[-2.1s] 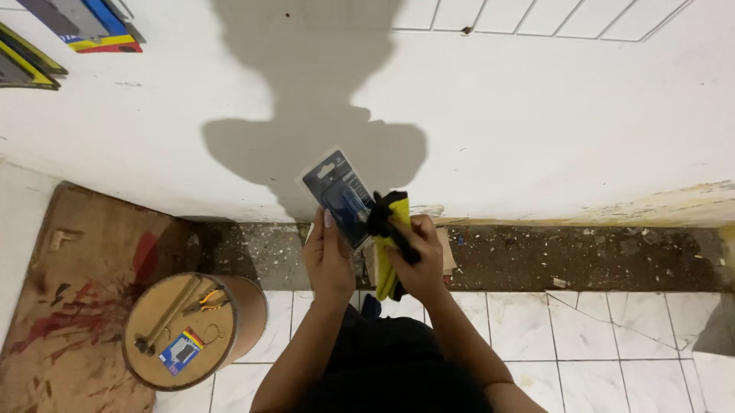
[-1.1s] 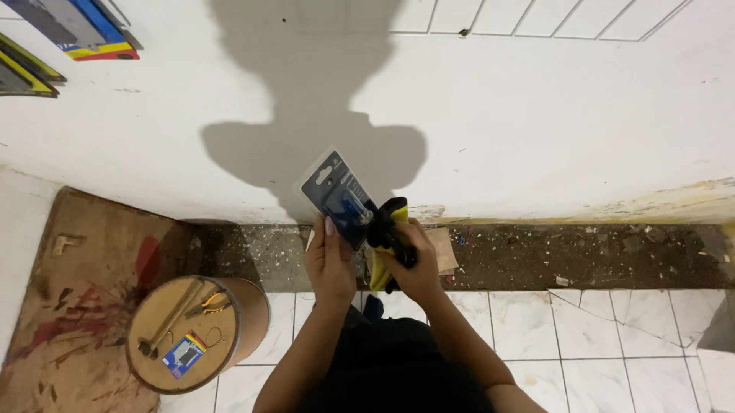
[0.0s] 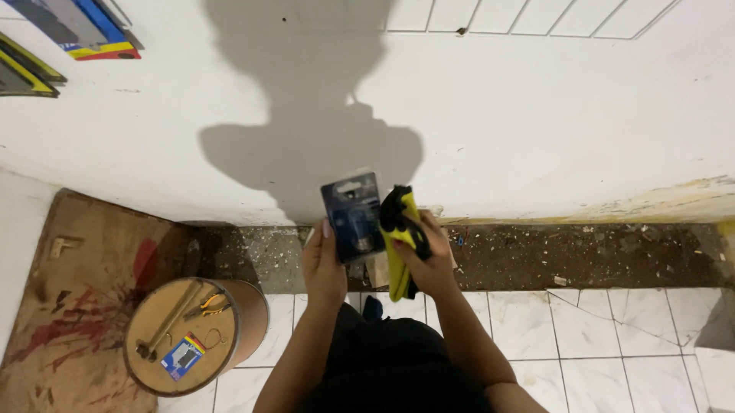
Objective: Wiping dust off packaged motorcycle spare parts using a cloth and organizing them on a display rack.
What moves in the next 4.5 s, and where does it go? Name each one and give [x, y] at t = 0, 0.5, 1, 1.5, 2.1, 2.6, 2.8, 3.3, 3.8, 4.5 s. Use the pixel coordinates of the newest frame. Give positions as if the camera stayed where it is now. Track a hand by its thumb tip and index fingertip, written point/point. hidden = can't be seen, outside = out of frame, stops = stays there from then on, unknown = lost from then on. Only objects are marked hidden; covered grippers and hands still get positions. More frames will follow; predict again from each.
yellow and black cloth: [402, 241] [412, 235] [399, 236] [398, 236] [397, 234] [396, 234] [398, 232] [400, 228] [392, 228] [377, 257]
left hand: [329, 229]/[344, 220] [329, 228]/[343, 220] [343, 234]/[355, 220] [345, 233]/[353, 215] [345, 236]/[351, 219] [343, 235]/[347, 218] [345, 238]/[349, 219] [352, 241]/[354, 217] [359, 245]/[359, 217] [339, 243]/[335, 214]
right hand: [392, 239]/[394, 220] [402, 232]/[407, 212] [391, 236]/[393, 220] [390, 234]/[390, 221] [390, 231]/[389, 218] [385, 233]/[385, 219] [385, 232]/[385, 216] [389, 228]/[390, 208] [381, 232]/[381, 207] [370, 267]/[367, 244]

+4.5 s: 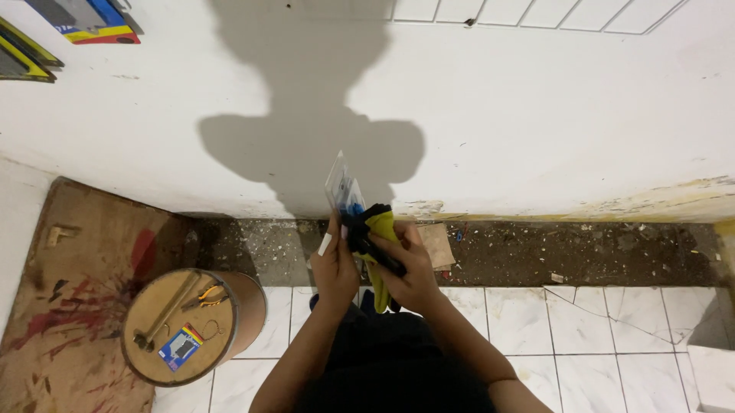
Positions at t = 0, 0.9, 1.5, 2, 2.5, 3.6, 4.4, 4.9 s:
dark blister pack with blue bulb: [346, 200] [351, 195] [359, 199] [361, 206] [369, 220] [367, 215] [363, 213] [350, 193]
yellow and black cloth: [378, 252] [381, 239] [380, 241] [386, 233] [394, 225] [411, 222] [403, 223] [379, 240]
left hand: [340, 237]/[337, 208] [346, 241]/[344, 215] [345, 239]/[348, 215] [355, 241]/[359, 219] [355, 244]/[360, 219] [345, 241]/[347, 220] [345, 235]/[354, 219] [344, 237]/[344, 214]
right hand: [370, 262]/[368, 239] [371, 244]/[372, 221] [370, 245]/[371, 222] [382, 231]/[379, 218] [385, 222]/[381, 205] [403, 217]/[399, 214] [395, 223]/[393, 202] [371, 244]/[371, 223]

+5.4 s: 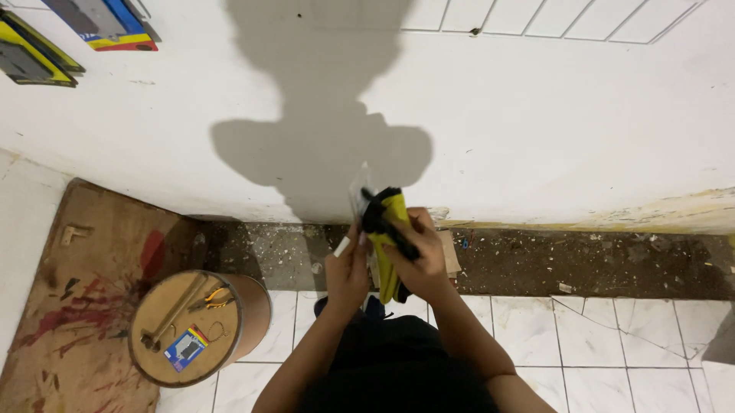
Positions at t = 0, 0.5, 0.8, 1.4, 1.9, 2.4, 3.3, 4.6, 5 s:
dark blister pack with blue bulb: [359, 201] [356, 202] [353, 199] [363, 202] [363, 193] [368, 193] [375, 208] [376, 232] [387, 229]
yellow and black cloth: [389, 241] [388, 241] [384, 247] [390, 236] [382, 245] [387, 248] [399, 243] [402, 237] [420, 226]
left hand: [358, 242]/[357, 216] [356, 245]/[352, 220] [349, 242]/[345, 216] [357, 248]/[361, 221] [353, 250]/[359, 222] [351, 249]/[353, 222] [363, 251]/[365, 227] [369, 253]/[371, 231] [369, 258]/[373, 237]
right hand: [382, 241]/[382, 222] [380, 239]/[375, 219] [377, 249]/[378, 224] [382, 238]/[381, 217] [376, 252]/[374, 229] [382, 254]/[380, 230] [392, 242]/[389, 226] [390, 235]/[389, 219] [417, 213]/[414, 210]

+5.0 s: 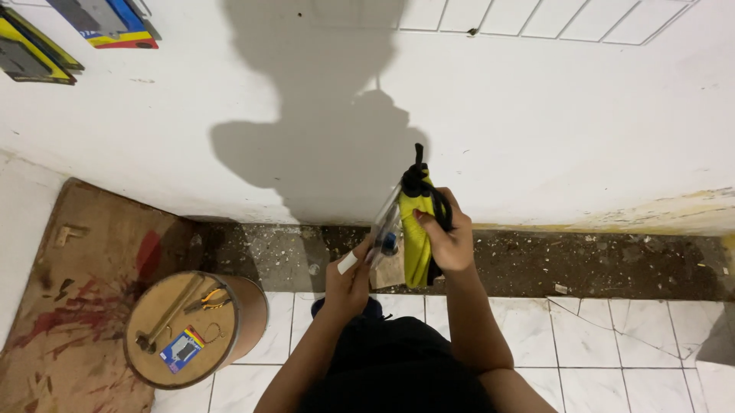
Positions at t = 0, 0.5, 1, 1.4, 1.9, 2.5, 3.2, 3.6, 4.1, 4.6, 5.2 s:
dark blister pack with blue bulb: [386, 229] [383, 226] [365, 222] [372, 224] [369, 234] [357, 231] [360, 204] [360, 203] [361, 244] [371, 251] [370, 257]
yellow and black cloth: [418, 227] [415, 224] [412, 238] [414, 244] [400, 251] [383, 251] [369, 251] [366, 258] [387, 237] [396, 229] [391, 234]
left hand: [367, 258]/[371, 237] [364, 256]/[367, 234] [338, 231]/[349, 213] [359, 226]/[344, 200] [361, 228]/[362, 232] [345, 227]/[360, 217] [345, 239]/[357, 224] [340, 232]/[358, 226] [352, 245]/[366, 235] [362, 247]/[367, 228] [363, 250]/[368, 230]
right hand: [415, 214]/[412, 210] [409, 217]/[406, 211] [406, 225]/[407, 222] [403, 231]/[406, 225] [394, 241]/[396, 232] [376, 245]/[375, 234] [365, 259]/[362, 230] [364, 266]/[361, 235] [384, 229]/[381, 208] [394, 223]/[388, 203] [386, 233]/[387, 210]

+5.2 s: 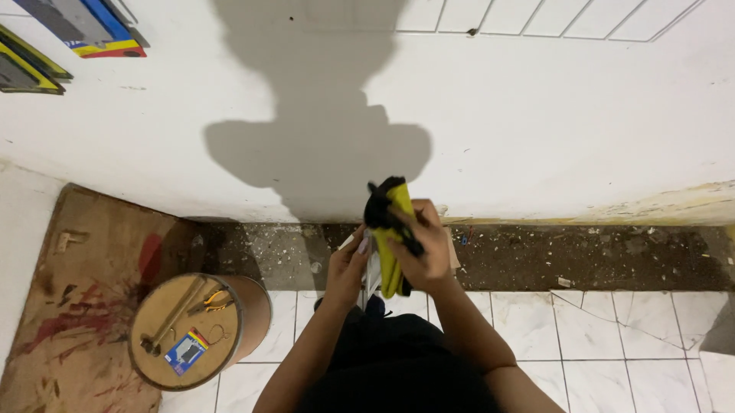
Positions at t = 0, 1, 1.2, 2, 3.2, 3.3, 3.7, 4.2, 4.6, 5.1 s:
dark blister pack with blue bulb: [371, 258] [366, 244] [353, 237] [348, 212] [362, 202] [366, 235] [365, 215] [349, 223] [345, 219] [342, 222]
yellow and black cloth: [392, 235] [402, 227] [388, 244] [363, 279] [373, 258] [387, 247] [383, 252] [377, 269] [380, 275] [369, 289]
left hand: [363, 251]/[368, 231] [345, 259]/[354, 248] [338, 236]/[351, 226] [319, 233]/[337, 224] [351, 239]/[360, 221] [358, 242]/[371, 228] [355, 243]/[362, 222] [336, 235]/[354, 226] [328, 234]/[346, 228] [340, 234]/[342, 225]
right hand: [387, 234]/[387, 211] [397, 222]/[396, 205] [382, 242]/[382, 220] [358, 292]/[352, 266] [371, 261]/[368, 244] [384, 241]/[382, 231] [377, 251]/[380, 229] [368, 273]/[367, 247] [373, 283]/[367, 257] [367, 303]/[357, 278]

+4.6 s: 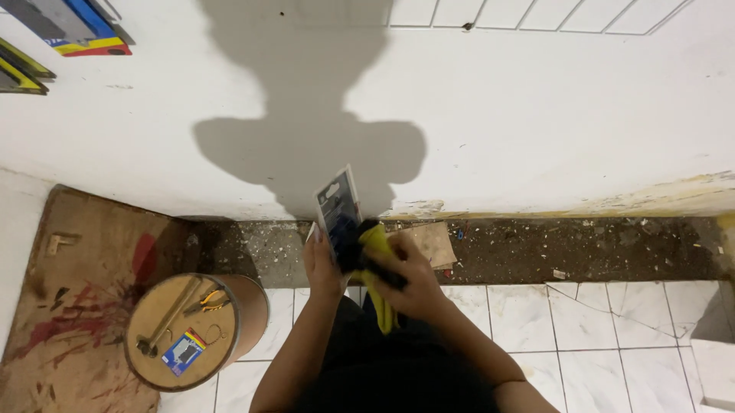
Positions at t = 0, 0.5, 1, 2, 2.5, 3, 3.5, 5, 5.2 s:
dark blister pack with blue bulb: [340, 216] [337, 219] [364, 248] [357, 244] [365, 253] [370, 244] [347, 229] [353, 212] [355, 211]
yellow and black cloth: [377, 272] [366, 287] [391, 244] [395, 250] [397, 242] [415, 233] [426, 238] [422, 241] [419, 240]
left hand: [324, 232]/[341, 225] [335, 231]/[337, 222] [355, 250]/[366, 238] [337, 244]/[356, 239] [351, 249]/[360, 271] [352, 247]/[362, 234] [326, 224]/[347, 192] [340, 225]/[324, 186] [340, 219]/[326, 188]
right hand: [370, 280]/[364, 254] [365, 300]/[354, 276] [387, 237]/[384, 225] [383, 269]/[379, 250] [392, 236]/[389, 223] [414, 224]/[412, 217] [428, 225]/[429, 204] [420, 229]/[423, 193] [417, 227]/[419, 195]

